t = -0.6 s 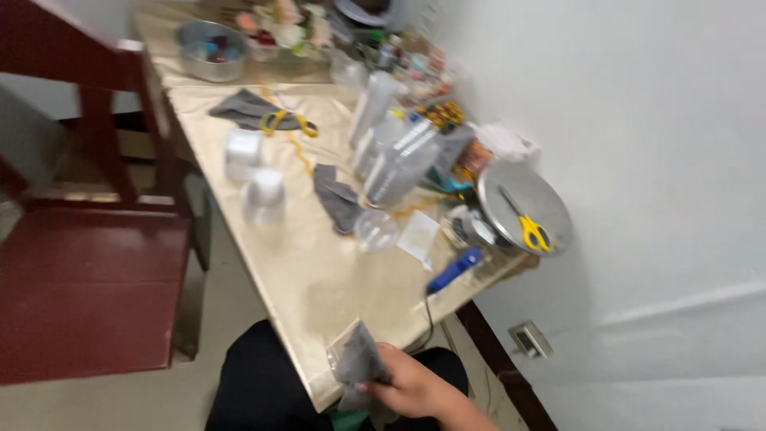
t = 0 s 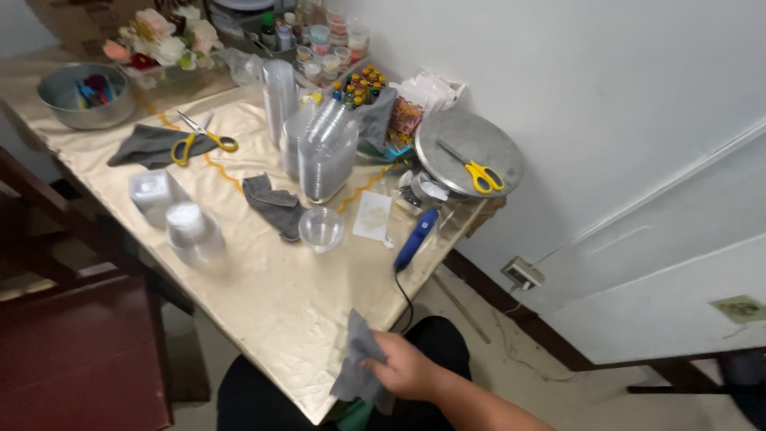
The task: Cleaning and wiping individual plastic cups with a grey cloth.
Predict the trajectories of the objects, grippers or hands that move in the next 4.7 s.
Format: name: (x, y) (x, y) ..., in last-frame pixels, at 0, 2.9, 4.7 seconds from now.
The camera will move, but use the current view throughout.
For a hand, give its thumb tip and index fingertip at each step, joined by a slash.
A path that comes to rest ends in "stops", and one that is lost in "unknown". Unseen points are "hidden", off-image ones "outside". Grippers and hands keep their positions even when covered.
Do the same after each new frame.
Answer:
grey wiping cloth: (359, 363) (374, 263) hidden
right hand: (359, 365)/(354, 354) (375, 300)/(360, 294) unknown

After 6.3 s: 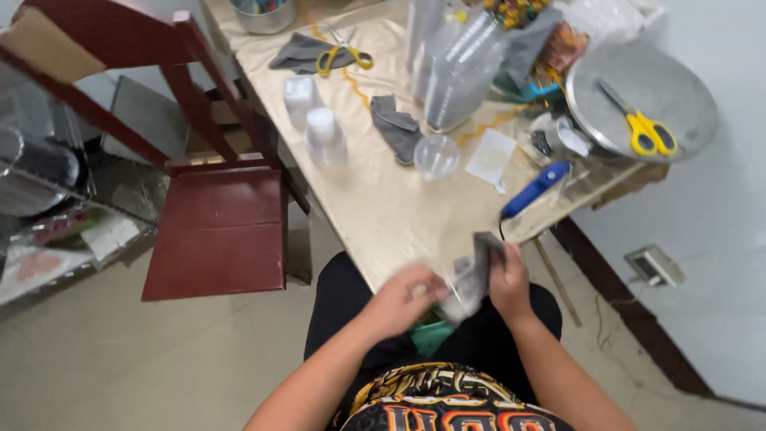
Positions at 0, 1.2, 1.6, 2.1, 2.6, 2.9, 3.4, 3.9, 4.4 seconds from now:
grey wiping cloth: (481, 263) (452, 265) (453, 266) (449, 280) stops
clear plastic cup: (455, 291) (438, 155) hidden hidden hidden hidden hidden hidden hidden
short stack of clear cups: (436, 157) (436, 157) (427, 163) (475, 220) (450, 225) (451, 211) (469, 251) (477, 267) (444, 270)
left hand: (432, 293)/(440, 288) (446, 178)/(444, 172) (444, 182)/(436, 172) (466, 224)/(457, 218) (436, 241)/(430, 244) (424, 228)/(429, 229) (462, 259)/(453, 257) (475, 278)/(450, 230) (428, 281)/(436, 249)
right hand: (490, 252)/(487, 249) (445, 276)/(440, 254) (445, 276)/(439, 253) (432, 263)/(435, 241) (467, 266)/(499, 216) (506, 265)/(540, 217) (503, 315)/(516, 228) (499, 356)/(536, 230) (493, 312)/(457, 229)

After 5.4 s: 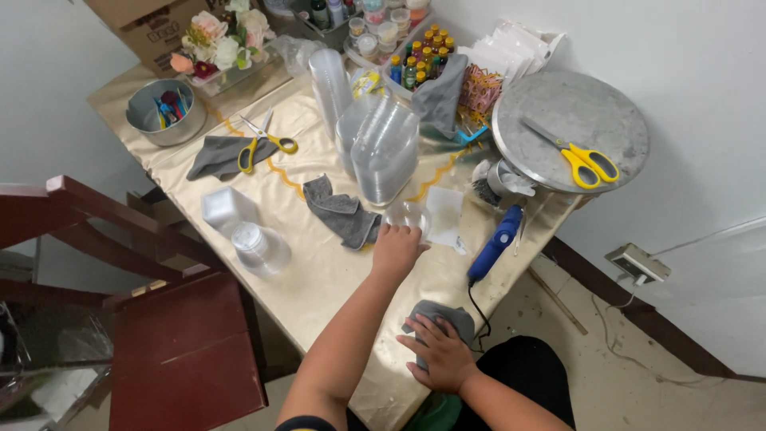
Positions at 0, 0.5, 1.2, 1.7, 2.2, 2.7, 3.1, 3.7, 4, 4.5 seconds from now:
grey wiping cloth: (443, 326) (448, 324) (446, 323) (464, 302) (534, 351) (502, 362) (509, 370) (556, 351) (478, 360) (482, 362)
clear plastic cup: (255, 244) (271, 247) (295, 251) (265, 302) (535, 396) (508, 380) (496, 430) (551, 387) (544, 391) (532, 399)
left hand: (426, 248)/(414, 238) (301, 213)/(285, 200) (314, 255)/(289, 225) (241, 324)/(229, 257) (538, 412)/(506, 346) outside/(502, 368) (503, 406)/(475, 400) (500, 408)/(504, 379) (508, 416)/(510, 373) outside
right hand: (410, 364)/(399, 336) (414, 361)/(402, 335) (417, 362)/(404, 337) (444, 310)/(443, 298) outside/(536, 382) (516, 383)/(504, 364) outside/(457, 413) (626, 356)/(588, 328) outside (573, 369)/(542, 345)

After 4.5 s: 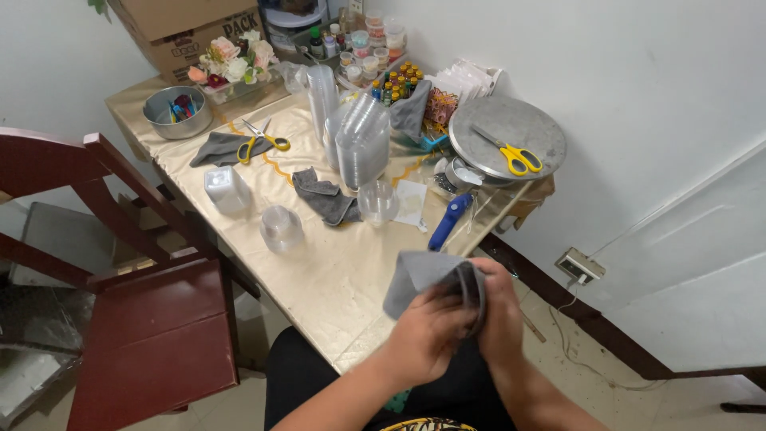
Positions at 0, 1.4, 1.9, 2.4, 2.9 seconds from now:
grey wiping cloth: (429, 287) (437, 285) (424, 315) (436, 302) (418, 306)
clear plastic cup: (461, 299) (442, 308) (428, 307) (430, 304) (415, 307)
left hand: (460, 337)/(477, 315) (443, 348)/(443, 322) (419, 307)/(442, 309) (437, 355)/(438, 346) (433, 342)/(437, 329)
right hand: (493, 281)/(472, 268) (461, 315)/(468, 287) (421, 341)/(423, 330) (460, 293)/(438, 276) (436, 300)/(425, 286)

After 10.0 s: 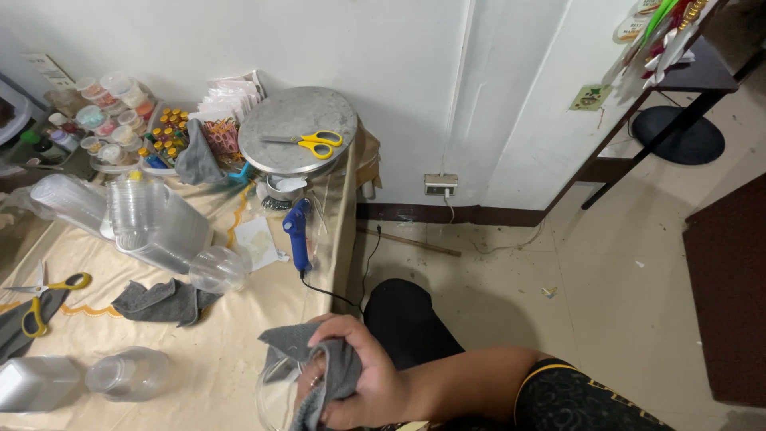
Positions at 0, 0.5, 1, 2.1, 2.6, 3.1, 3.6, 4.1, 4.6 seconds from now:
grey wiping cloth: (314, 365) (303, 363) outside (388, 353) (387, 351) (386, 352) (389, 352) (401, 334) (325, 367)
short stack of clear cups: (219, 269) (219, 269) (219, 269) (218, 272) (208, 263) (218, 247) (208, 264) stops
clear plastic cup: (291, 389) (276, 382) hidden (222, 271) hidden hidden hidden hidden hidden
clear plastic cup: hidden hidden hidden (120, 367) (120, 367) (120, 367) (116, 362) (110, 356) (310, 366)
right hand: (327, 416)/(318, 346) (313, 381)/(303, 321) outside/(282, 411) (377, 332)/(381, 331) (374, 332)/(377, 329) (373, 332)/(379, 331) (374, 330)/(384, 328) (391, 298)/(386, 304) (339, 388)/(307, 378)

